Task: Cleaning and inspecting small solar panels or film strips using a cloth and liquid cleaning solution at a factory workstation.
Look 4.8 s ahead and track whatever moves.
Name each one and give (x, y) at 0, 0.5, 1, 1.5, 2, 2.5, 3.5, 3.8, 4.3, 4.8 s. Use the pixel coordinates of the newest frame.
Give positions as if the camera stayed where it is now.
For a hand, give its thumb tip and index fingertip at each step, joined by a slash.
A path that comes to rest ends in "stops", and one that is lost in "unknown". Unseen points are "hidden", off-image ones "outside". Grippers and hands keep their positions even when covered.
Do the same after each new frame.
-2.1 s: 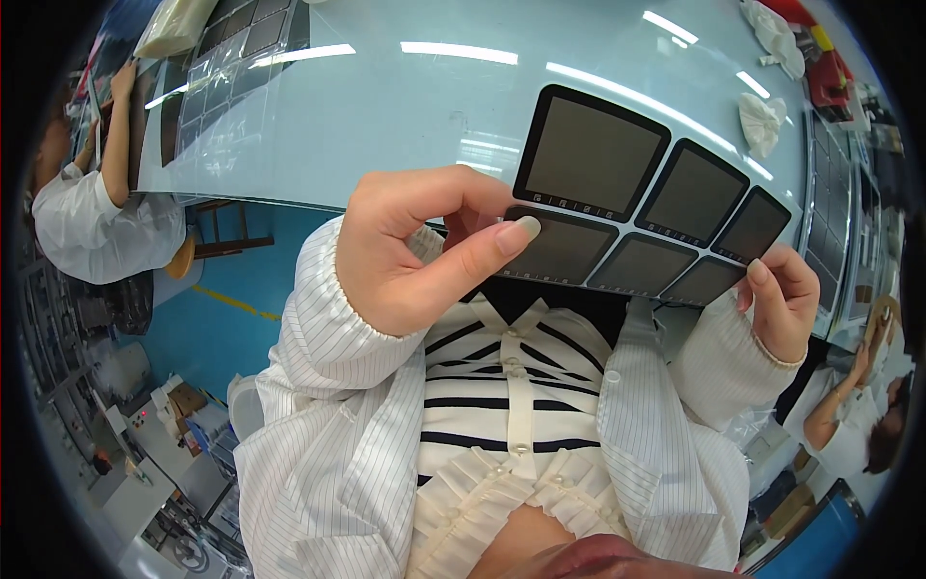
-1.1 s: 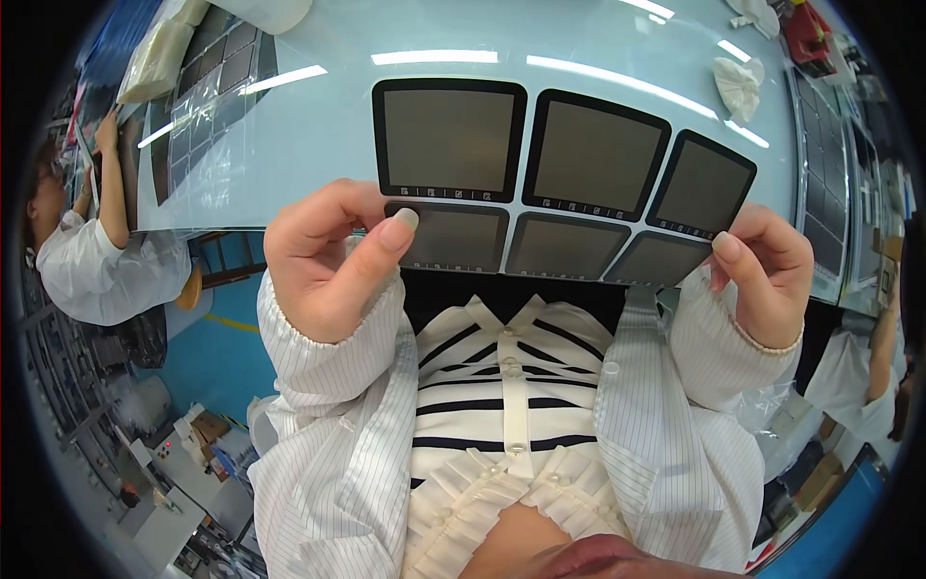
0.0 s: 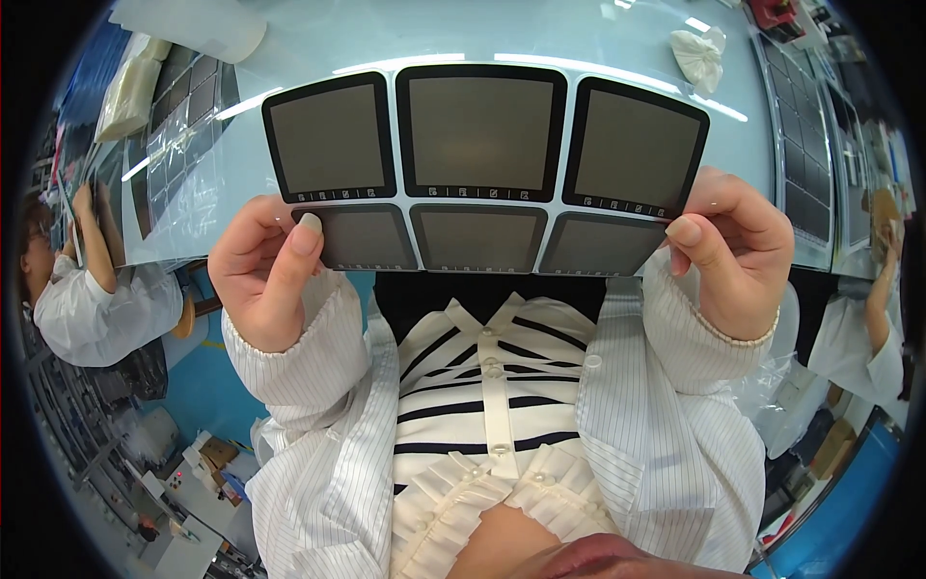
clear sheet of black-framed panels: (480, 188) (516, 152) (497, 135) (560, 135) (598, 135) (622, 132) (583, 127) (543, 109) (474, 86) (482, 40)
left hand: (305, 232)/(303, 224) (334, 238)/(359, 213) (320, 211)/(339, 235) (377, 226)/(385, 245) (435, 243)/(414, 264) (459, 247)/(436, 263) (415, 233)/(433, 240) (376, 216)/(396, 231) (318, 197)/(332, 223) (287, 192)/(324, 195)
right hand: (668, 222)/(674, 220) (729, 154)/(719, 119) (739, 136)/(719, 84) (768, 138)/(754, 95) (791, 146)/(774, 105) (792, 145)/(775, 108) (833, 85)/(805, 32) (817, 60)/(784, 3) outside unknown

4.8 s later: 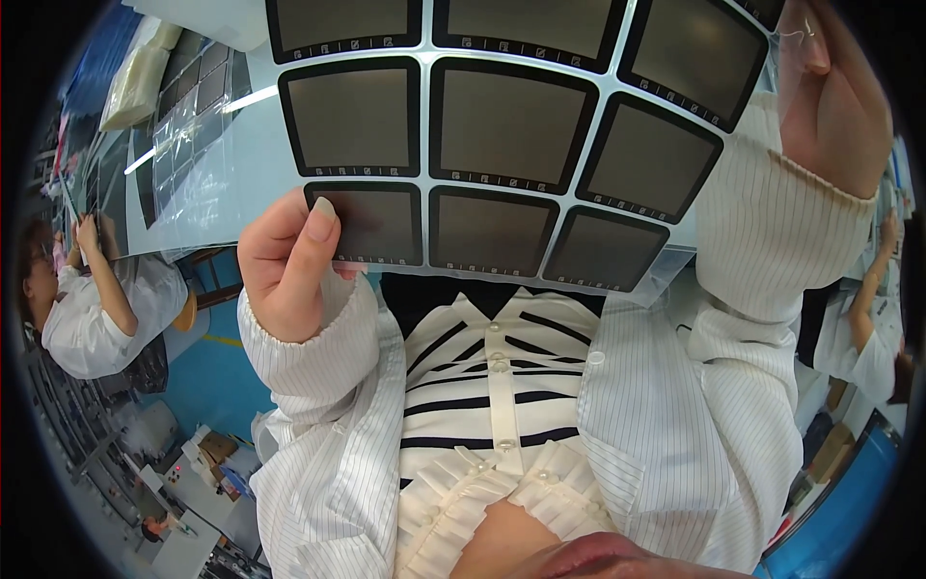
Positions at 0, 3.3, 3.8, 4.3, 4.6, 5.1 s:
clear sheet of black-framed panels: (518, 94) (528, 117) (516, 122) (526, 101) (517, 99) (500, 103)
left hand: (319, 210)/(352, 211) (338, 257)/(301, 168) (338, 199)/(345, 136) (356, 189)/(353, 120) (378, 190)/(373, 121) (393, 209)/(400, 158)

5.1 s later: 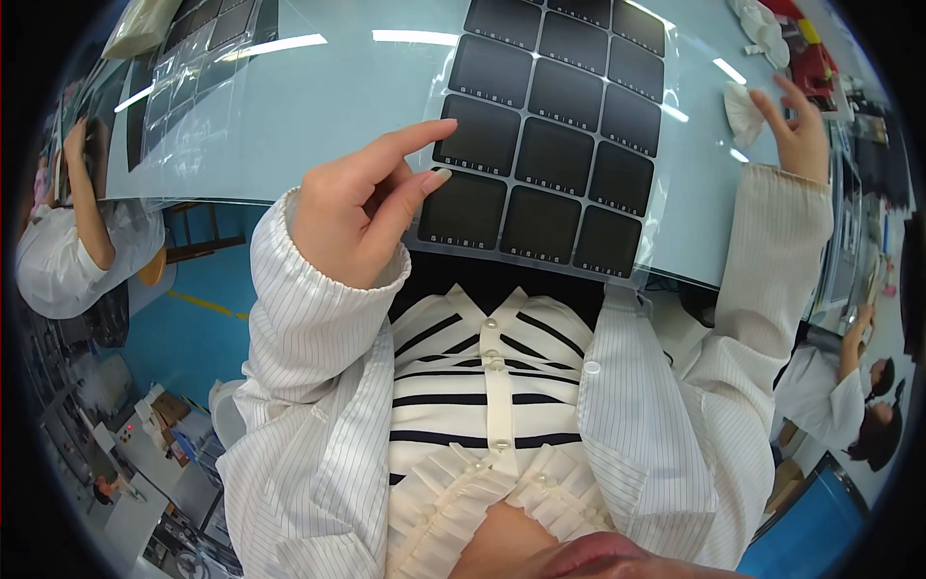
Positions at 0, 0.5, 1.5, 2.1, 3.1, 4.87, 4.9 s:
clear sheet of black-framed panels: (564, 98) (577, 123) stops
crumpled white wiping cloth: (742, 111) (738, 97) (655, 82) (680, 51) (622, 5) outside (621, 10)
left hand: (424, 182)/(444, 129) (437, 172)/(465, 98) (437, 185)/(457, 101) (421, 150)/(447, 91) (421, 202)/(452, 148) (336, 113)/(364, 136) (337, 113)/(364, 137)
right hand: (759, 87)/(775, 71) (739, 110)/(744, 80) (656, 106)/(662, 78) (663, 83)/(663, 51) (621, 33)/(617, 6) (592, 17)/outside (585, 35)/(591, 13)

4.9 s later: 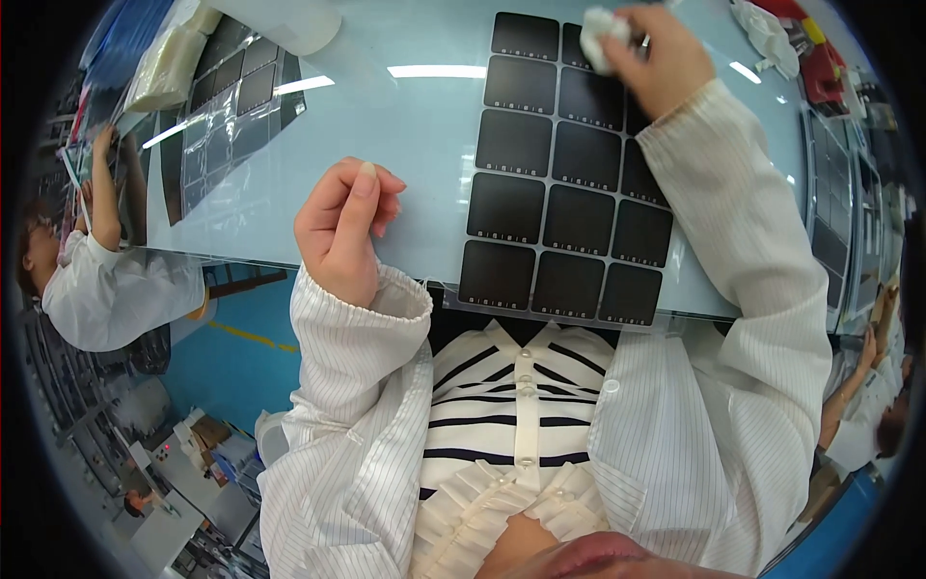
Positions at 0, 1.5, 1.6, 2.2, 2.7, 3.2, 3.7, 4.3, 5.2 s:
crumpled white wiping cloth: (603, 38) (496, 275) (570, 120) (488, 192) (526, 291) (577, 319) (576, 299) (574, 274) (616, 307)
left hand: (364, 176)/(390, 193) (365, 174)/(394, 185) (367, 168)/(396, 179) (320, 121)/(349, 127) (315, 130)/(344, 130) (309, 118)/(334, 123) (317, 110)/(344, 112) (315, 115)/(346, 108) (317, 124)/(346, 119)
right hand: (575, 68)/(577, 45) (536, 245)/(520, 212) (586, 118)/(586, 91) (511, 137)/(515, 109) (568, 227)/(564, 192) (603, 239)/(610, 208) (576, 150)/(590, 129) (560, 189)/(571, 164) (630, 250)/(635, 220)

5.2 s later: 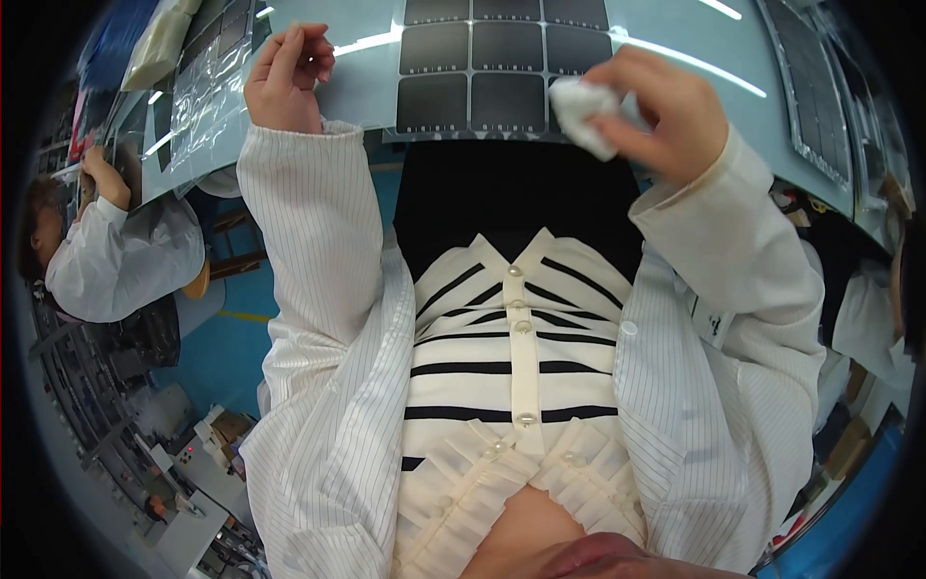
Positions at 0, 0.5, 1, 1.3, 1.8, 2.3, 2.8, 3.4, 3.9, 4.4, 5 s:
clear sheet of black-framed panels: (506, 22) (506, 22) (506, 22) (506, 22) (522, 16) (541, 88) (547, 96) (699, 146) (824, 115) (816, 104) (817, 89)
crumpled white wiping cloth: (584, 113) outside outside outside stops
left hand: (292, 33)/(318, 28) (305, 41)/(331, 43) (330, 47)/(355, 48) (395, 82)/(410, 43) (400, 77)/(421, 30) (386, 94)/(418, 70) (388, 87)/(420, 66) (373, 80)/(396, 62) (379, 77)/(398, 65) (385, 79)/(402, 66) (391, 80)/(410, 64)
right hand: (607, 103)/(601, 65) (612, 23)/outside outside (717, 40)/(726, 15) (658, 146)/(647, 122) (666, 238)/(659, 207) (568, 293)/(572, 205) (785, 259)/(780, 232) (844, 211)/(843, 201) (842, 192)/(839, 194) unknown

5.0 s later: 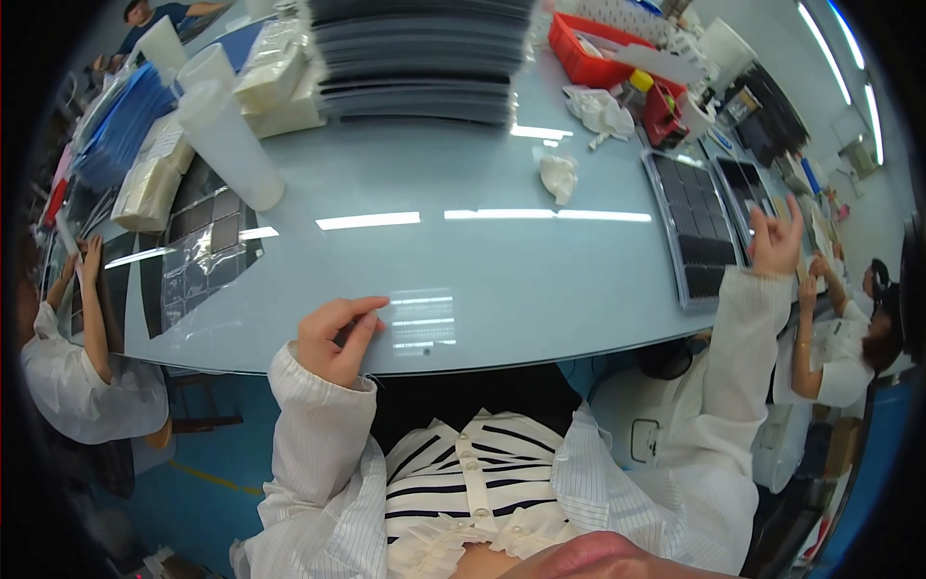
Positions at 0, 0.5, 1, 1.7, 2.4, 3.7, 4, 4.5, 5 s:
clear sheet of black-framed panels: hidden outside (494, 63) (410, 296) (509, 332) (499, 339) (484, 345) (467, 344) (467, 330)
left hand: (365, 318)/(378, 305) (365, 317)/(379, 304) (304, 268)/(396, 222) (350, 308)/(378, 280) (432, 397)/(452, 373) (426, 412)/(440, 391) (404, 412)/(422, 395) (382, 406)/(395, 391) (374, 401)/(384, 378)
right hand: (752, 205)/(783, 195) outside (520, 146)/(510, 123) (539, 318)/(545, 247) (607, 329)/(604, 340) (608, 338)/(601, 346) (590, 349)/(593, 359) (571, 359)/(574, 361) (585, 322)/(568, 331)

